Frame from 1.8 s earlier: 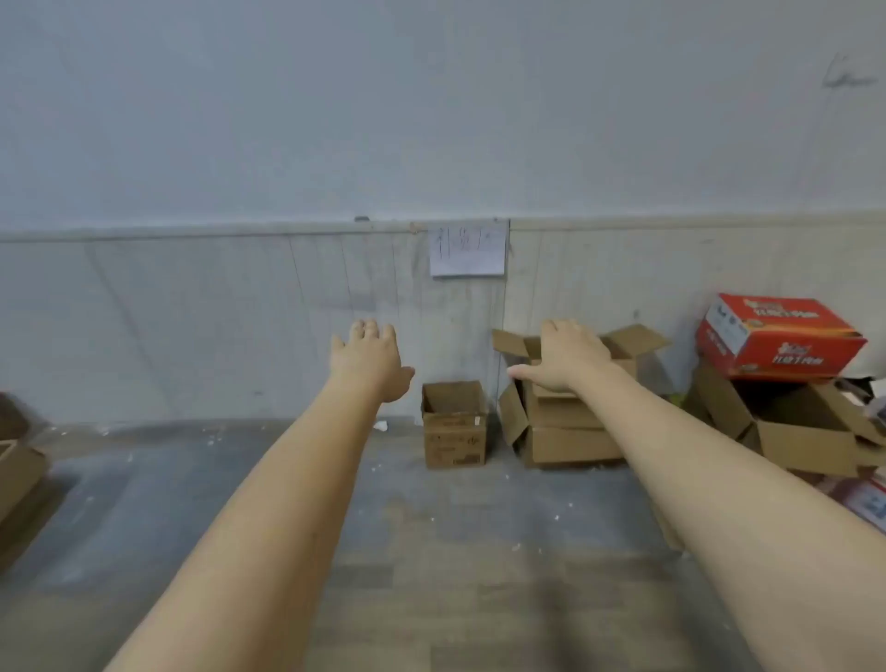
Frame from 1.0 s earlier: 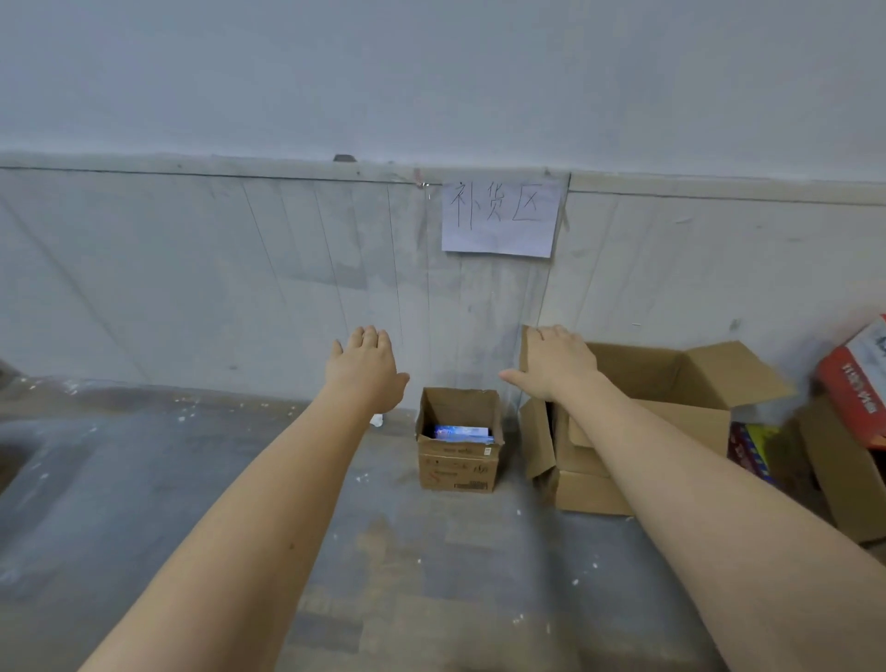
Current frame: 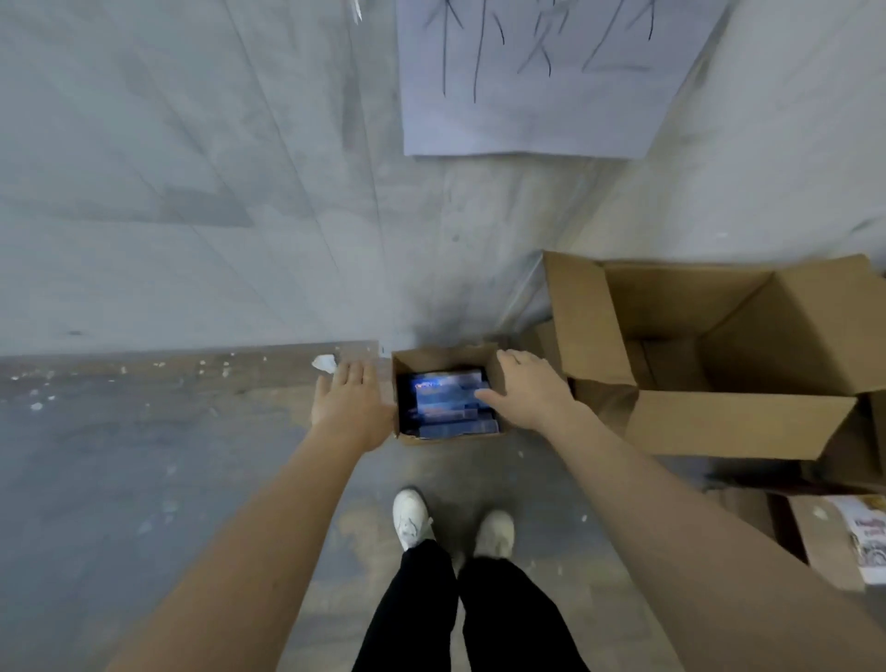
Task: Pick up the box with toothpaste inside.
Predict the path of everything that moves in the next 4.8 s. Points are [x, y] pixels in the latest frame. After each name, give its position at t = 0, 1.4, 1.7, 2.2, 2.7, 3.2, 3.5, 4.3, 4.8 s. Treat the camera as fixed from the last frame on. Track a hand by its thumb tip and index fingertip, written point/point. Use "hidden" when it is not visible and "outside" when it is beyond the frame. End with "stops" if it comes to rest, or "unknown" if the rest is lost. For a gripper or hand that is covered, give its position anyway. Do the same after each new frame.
small open cardboard box: [448, 395] [448, 395] [449, 403] [450, 402] [449, 400] [391, 405] [291, 409] outside outside
blue Crest toothpaste carton: [458, 428] [458, 428] [450, 427] [453, 426] [453, 426] [408, 438] [325, 455] hidden hidden
left hand: [391, 396]/[364, 354] [403, 401]/[387, 379] [416, 407]/[396, 386] [423, 410]/[398, 387] [416, 416]/[397, 399] [356, 438]/[346, 429] [242, 471]/[233, 461] outside outside
right hand: [478, 387]/[503, 348] [486, 395]/[497, 368] [475, 405]/[494, 375] [477, 404]/[494, 377] [486, 399]/[493, 392] [435, 391]/[438, 380] [343, 380]/[341, 379] outside outside

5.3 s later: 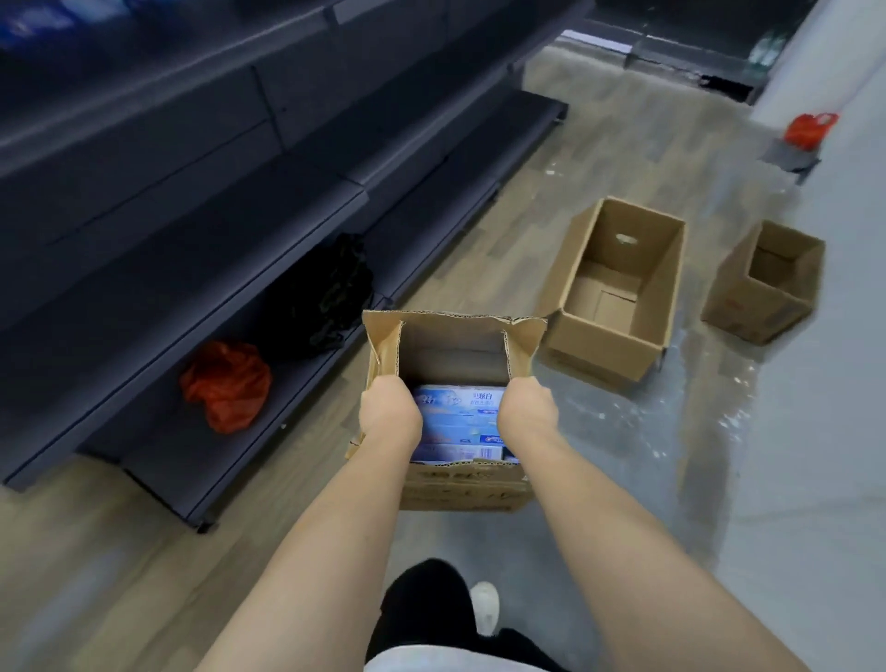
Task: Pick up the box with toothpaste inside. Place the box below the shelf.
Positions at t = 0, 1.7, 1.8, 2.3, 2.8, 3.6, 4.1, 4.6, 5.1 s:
small open cardboard box: [454, 409] [373, 336] [371, 338] [376, 351] stops
left hand: [387, 406]/[389, 399] [346, 357]/[342, 358] [346, 358]/[341, 359] [362, 372]/[353, 373] [377, 358]/[364, 343] [386, 353]/[359, 349] [383, 365]/[366, 359] [377, 367]/[361, 354] [378, 375]/[368, 363]
right hand: [526, 409]/[518, 399] [401, 315]/[404, 314] [396, 316]/[399, 318] [404, 327]/[409, 331] [390, 336]/[368, 320] [392, 344]/[377, 336] [383, 351]/[382, 357] [392, 360]/[387, 359] [392, 347]/[384, 342]

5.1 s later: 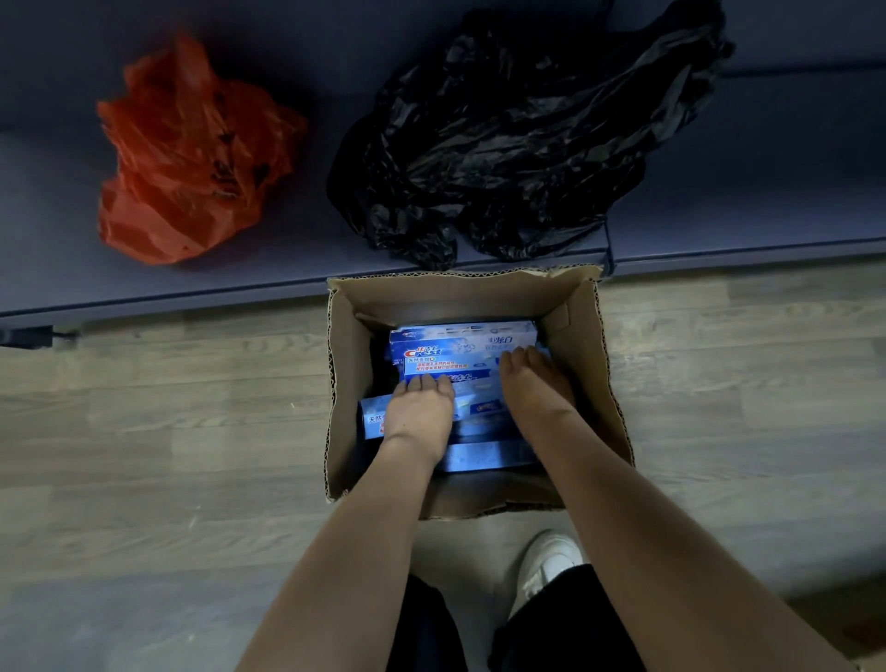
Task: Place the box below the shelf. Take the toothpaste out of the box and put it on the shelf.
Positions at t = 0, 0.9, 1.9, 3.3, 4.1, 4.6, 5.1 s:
right hand: [511, 383]/[511, 349] [498, 365]/[495, 335] unknown

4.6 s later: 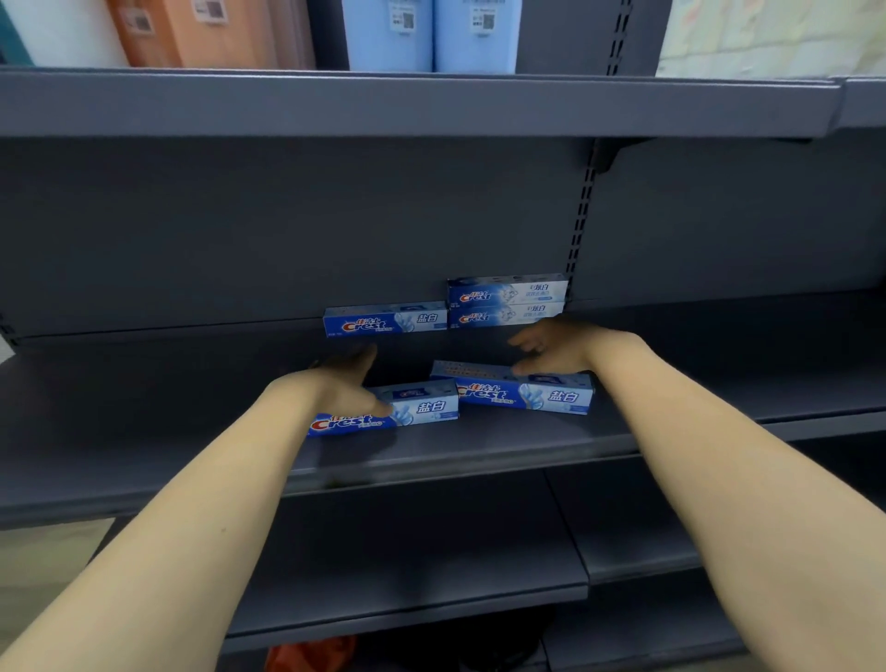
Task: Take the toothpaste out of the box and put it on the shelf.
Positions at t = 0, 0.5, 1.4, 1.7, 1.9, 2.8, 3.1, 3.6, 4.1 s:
blue Crest toothpaste carton: [382, 407] [374, 407] [379, 391] [373, 381] [377, 373] [382, 333] [382, 335] [375, 336] [384, 364]
blue Crest toothpaste carton: [512, 388] [460, 359] [380, 360] [371, 353] [375, 344] [379, 311] [378, 314] [374, 316] [386, 346]
left hand: [392, 406]/[377, 340] [367, 416]/[349, 337] [374, 399]/[353, 344] [371, 386]/[356, 337] [373, 376]/[355, 330] [375, 339]/[366, 299] [376, 339]/[365, 301] [389, 350]/[367, 308] [469, 490]/[430, 430]
right hand: [511, 371]/[508, 337] [474, 359]/[462, 348] [376, 358]/[390, 357] [382, 379]/[388, 342] [392, 375]/[392, 333] [395, 340]/[396, 304] [395, 341]/[398, 303] [390, 342]/[409, 304] [468, 474]/[486, 417]

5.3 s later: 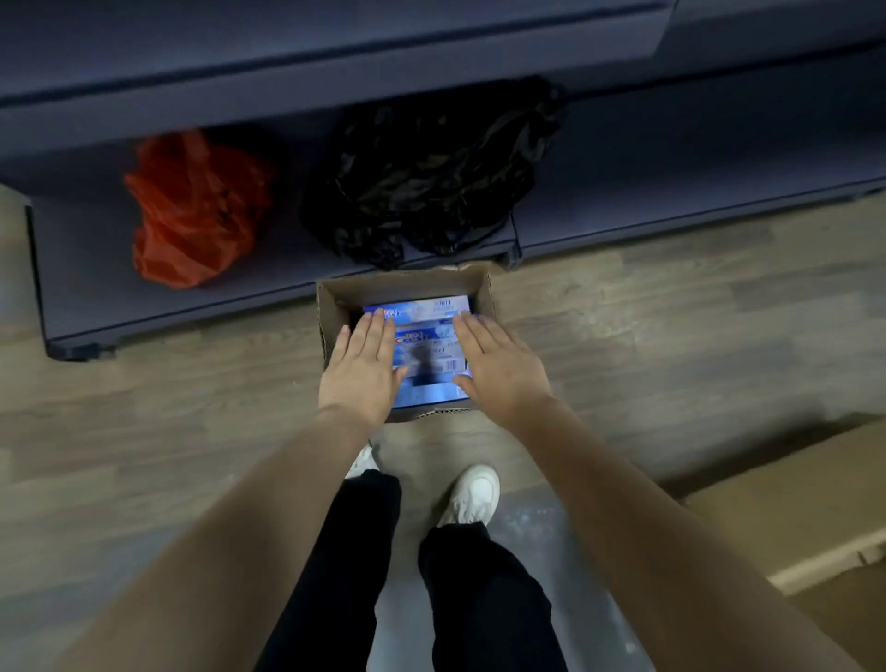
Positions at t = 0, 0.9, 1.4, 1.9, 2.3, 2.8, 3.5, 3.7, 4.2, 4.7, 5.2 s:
blue and white Crest toothpaste carton: [426, 355] [426, 355] [425, 350] [413, 348] [385, 303] outside hidden hidden hidden hidden hidden
blue Crest toothpaste carton: [429, 394] [429, 394] [433, 386] [429, 387] [423, 370] [463, 177] hidden hidden hidden hidden hidden
left hand: [405, 355]/[387, 304] [402, 366]/[405, 332] [397, 368]/[404, 347] [391, 362]/[398, 334] [345, 313]/[374, 272] [136, 148]/outside unknown
right hand: [452, 366]/[457, 305] [439, 394]/[431, 358] [445, 393]/[440, 374] [449, 376]/[441, 369] [449, 351]/[438, 336] [567, 200]/[481, 95] unknown

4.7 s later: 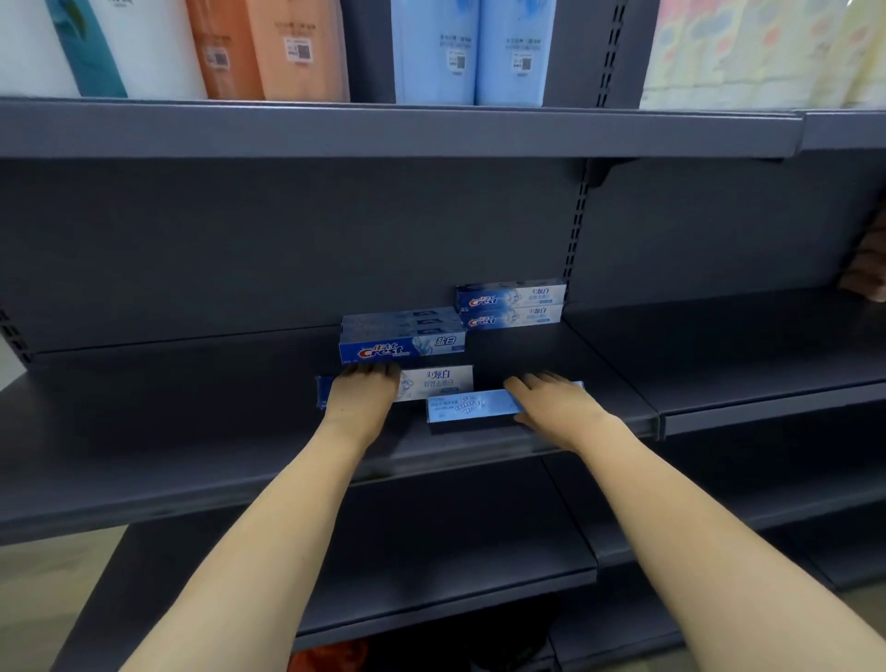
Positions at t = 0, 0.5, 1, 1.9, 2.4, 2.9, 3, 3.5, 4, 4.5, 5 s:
blue Crest toothpaste carton: [504, 403] [502, 396] [505, 395] [510, 394] [513, 407] [505, 406] [503, 406] [522, 355] [436, 335] [404, 320] [400, 318]
left hand: [374, 386]/[386, 359] [395, 394]/[395, 355] [409, 390]/[398, 367] [439, 371]/[429, 362] [499, 392]/[485, 360] [516, 411]/[501, 370] [518, 410]/[503, 370] [532, 365]/[518, 326] [416, 385]/[414, 337] [386, 355]/[388, 320] [396, 323]/[396, 288]
right hand: [514, 407]/[504, 374] [511, 401]/[498, 373] [522, 387]/[516, 375] [539, 392]/[533, 372] [551, 374]/[551, 383] [538, 419]/[526, 365] [537, 420]/[523, 380] [557, 372]/[546, 341] [485, 360]/[481, 327] [454, 356]/[441, 328] [430, 326]/[429, 311]

